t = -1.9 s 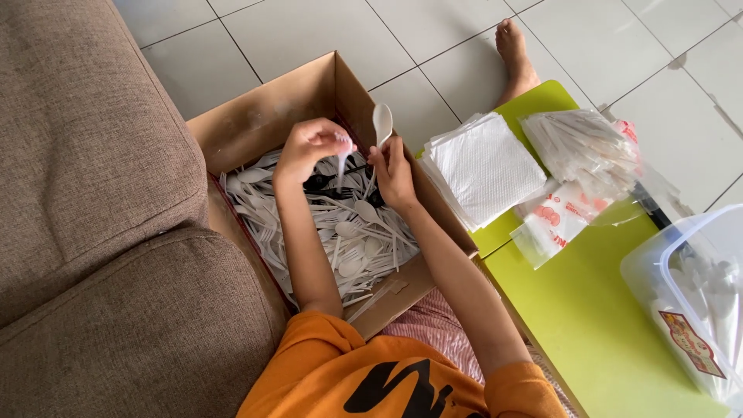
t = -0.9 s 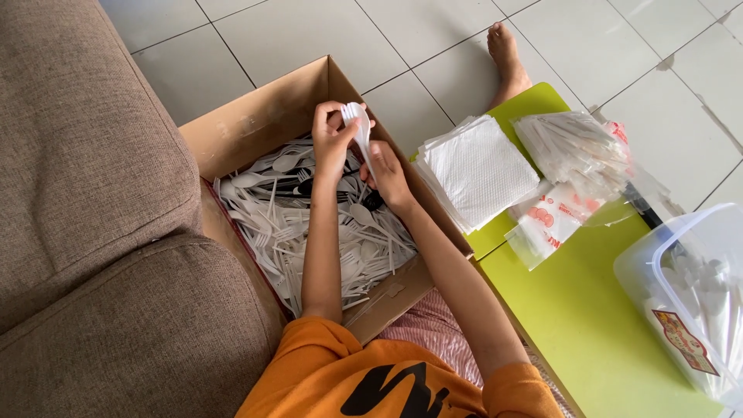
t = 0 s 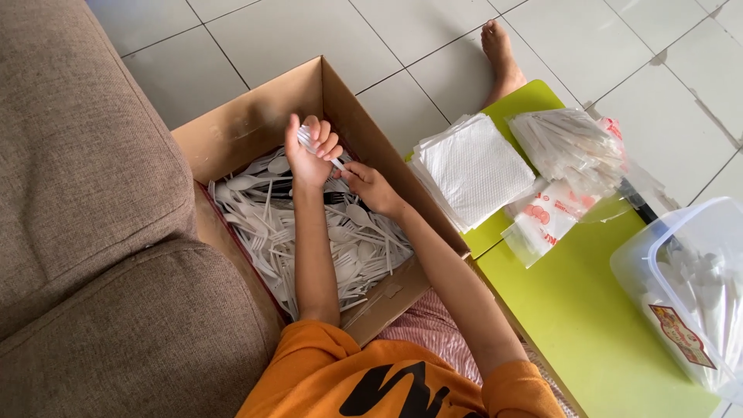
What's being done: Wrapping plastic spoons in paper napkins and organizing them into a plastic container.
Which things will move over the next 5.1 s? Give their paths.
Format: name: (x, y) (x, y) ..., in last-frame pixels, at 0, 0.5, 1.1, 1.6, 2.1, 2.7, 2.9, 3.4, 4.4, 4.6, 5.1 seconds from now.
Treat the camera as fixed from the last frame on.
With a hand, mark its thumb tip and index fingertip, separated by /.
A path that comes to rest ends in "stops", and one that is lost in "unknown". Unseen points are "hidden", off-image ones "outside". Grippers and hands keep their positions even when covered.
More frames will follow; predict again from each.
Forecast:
white plastic spoon and fork set: (325, 153) (367, 168) (523, 236) (527, 234) (531, 231) (529, 228) (528, 229) (530, 230) (531, 231) (535, 232) (563, 241)
white paper napkin: (474, 167) (474, 167) (474, 167) (479, 162) (477, 169) (477, 151) (474, 148) (470, 137) (463, 133) (469, 123) (533, 210)
left hand: (288, 115)/(311, 138) (338, 110)/(341, 134) (495, 197)/(501, 165) (499, 213)/(500, 168) (491, 190)/(493, 175) (483, 171)/(476, 167) (483, 159)/(478, 163) (473, 147)/(473, 147) (473, 136)/(468, 135) (478, 128)/(475, 128) (547, 280)/(552, 277)
right hand: (347, 173)/(335, 172) (384, 185)/(366, 172) (521, 272)/(507, 252) (525, 272)/(511, 251) (527, 269)/(512, 250) (521, 265)/(507, 250) (521, 265)/(507, 250) (524, 265)/(509, 249) (524, 266)/(510, 250) (526, 265)/(511, 254) (541, 268)/(530, 267)

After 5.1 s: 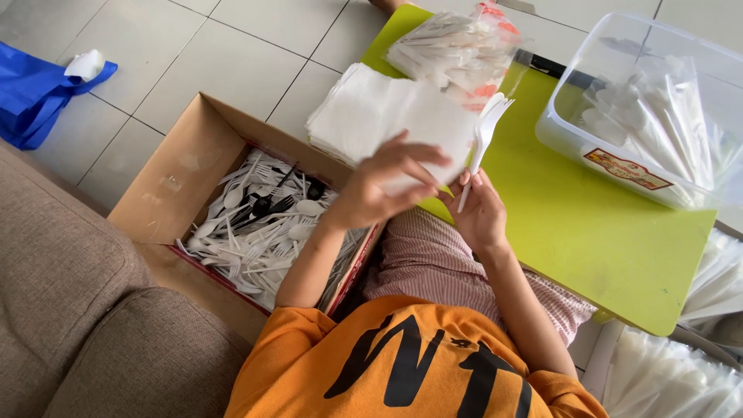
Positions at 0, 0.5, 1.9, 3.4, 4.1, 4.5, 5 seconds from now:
white plastic spoon and fork set: (482, 142) (516, 129) (666, 196) (540, 163) (509, 204) stops
white paper napkin: (424, 134) (471, 197) (512, 194) (505, 179) stops
left hand: (435, 195)/(437, 191) (461, 194)/(480, 186) (516, 252)/(513, 222) (514, 205)/(512, 162) (498, 192)/(498, 193) (490, 201)/(490, 197) (490, 201)/(493, 199)
right hand: (478, 180)/(467, 184) (492, 185)/(477, 182) (625, 220)/(609, 210) (557, 197)/(554, 184) (521, 213)/(512, 200) (514, 217)/(508, 207) (528, 218)/(521, 209)

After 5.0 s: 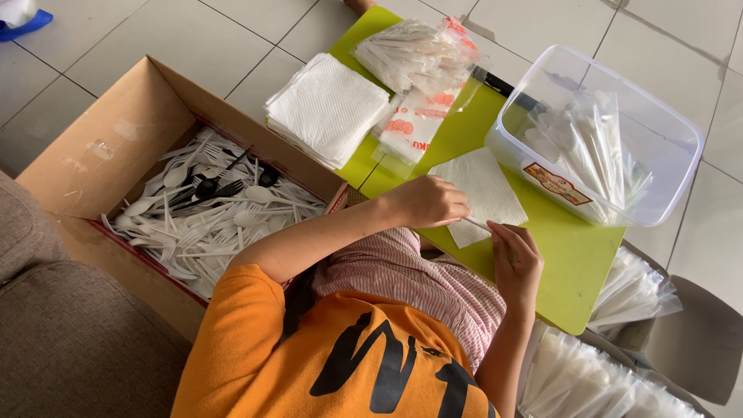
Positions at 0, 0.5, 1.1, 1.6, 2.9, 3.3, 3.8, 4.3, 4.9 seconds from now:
white plastic spoon and fork set: (474, 222) (465, 220) (464, 217) (465, 217) (452, 217) (452, 216) (454, 213) hidden hidden
left hand: (458, 214)/(461, 213) (447, 213)/(451, 213) (443, 209)/(447, 208) (445, 211)/(447, 210) (440, 211)/(440, 211) (440, 211)/(442, 211) (432, 210)/(445, 212) (434, 210)/(447, 214) (431, 213)/(441, 209)
right hand: (495, 234)/(490, 225) (495, 238)/(493, 224) (506, 238)/(499, 228) (508, 243)/(498, 226) (442, 236)/(472, 202) (471, 233)/(470, 211) (466, 222)/(467, 216) (470, 218)/(477, 200) (468, 228)/(472, 209)

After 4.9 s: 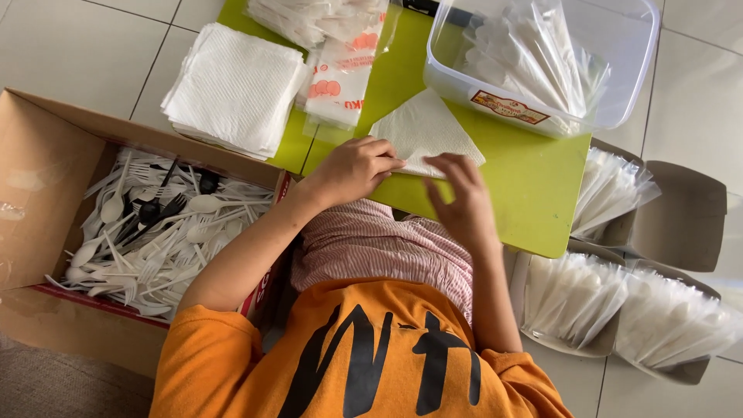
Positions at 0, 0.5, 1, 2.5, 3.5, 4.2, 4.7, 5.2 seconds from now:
white paper napkin: (426, 137) (422, 140) (420, 149) (426, 157) (431, 155) stops
left hand: (389, 172)/(397, 165) (391, 180)/(395, 178) (390, 178)/(394, 174) (379, 159)/(375, 161) (379, 162)/(374, 152) (385, 165)/(395, 135) (379, 155)/(390, 136) (375, 160)/(379, 150)
right hand: (426, 182)/(425, 161) (422, 184)/(412, 174) (422, 186)/(417, 180) (462, 183)/(454, 176) (472, 178)/(465, 172) (475, 179)/(467, 168) (467, 177)/(472, 166) (469, 172)/(468, 167)

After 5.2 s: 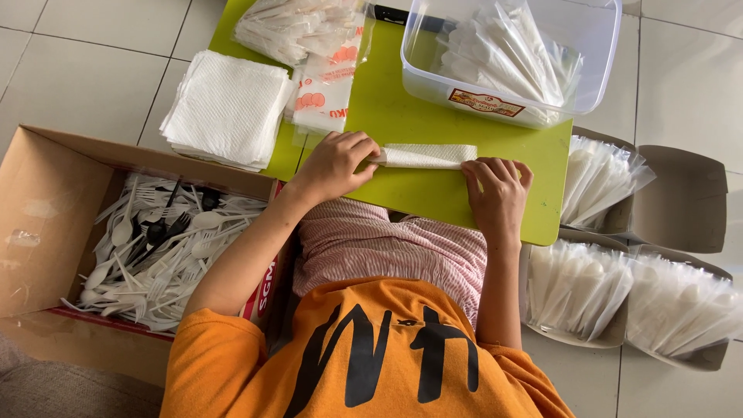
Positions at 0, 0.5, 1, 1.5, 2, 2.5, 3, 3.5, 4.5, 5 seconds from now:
white plastic spoon and fork set: hidden (413, 161) (411, 162) (418, 159) (421, 162) (424, 154) (420, 162) (416, 163) (411, 181) (412, 183)
white paper napkin: (426, 156) (419, 159) (418, 161) (422, 159) (424, 163) (426, 155) (423, 162) (418, 162) (415, 181) (415, 183)
left hand: (372, 165)/(375, 155) (370, 150)/(378, 147) (364, 157)/(373, 155) (377, 150)/(379, 147) (374, 153)/(374, 140) (379, 160)/(383, 138) (376, 166)/(383, 148) (377, 148)/(379, 138) (376, 161)/(371, 171) (380, 153)/(375, 174)

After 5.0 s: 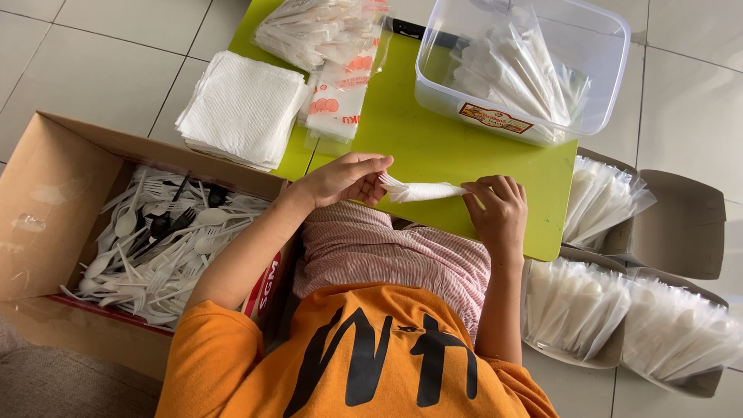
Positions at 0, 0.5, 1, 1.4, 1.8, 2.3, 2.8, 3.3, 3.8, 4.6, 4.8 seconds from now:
white plastic spoon and fork set: (420, 190) (477, 144) (524, 147) (541, 139) (533, 131) (493, 149) (512, 145) (508, 161) (501, 181) stops
white paper napkin: (424, 190) (478, 146) (524, 147) (541, 139) (533, 131) (493, 149) (512, 145) (508, 161) (501, 181) stops
clear plastic sleeve: hidden hidden hidden hidden (334, 96) (391, 217) (416, 245) (377, 233) (372, 232) (378, 231) (378, 233)
left hand: (391, 159)/(385, 180) (359, 136)/(357, 131) (331, 137)/(343, 113) (338, 129)/(341, 124) (344, 115)/(350, 110) (404, 184)/(420, 181) (434, 210)/(440, 201) (419, 194)/(421, 188) (416, 190)/(416, 185) (419, 200)/(419, 196) (422, 205)/(417, 200)
right hand: (463, 189)/(466, 187) (472, 183)/(484, 182) (492, 178)/(500, 171) (492, 183)/(515, 177) (495, 177)/(514, 172) (480, 192)/(487, 182) (466, 184)/(471, 173) (450, 195)/(458, 184) (438, 205)/(446, 193) (443, 205)/(453, 193) (443, 204)/(453, 192)

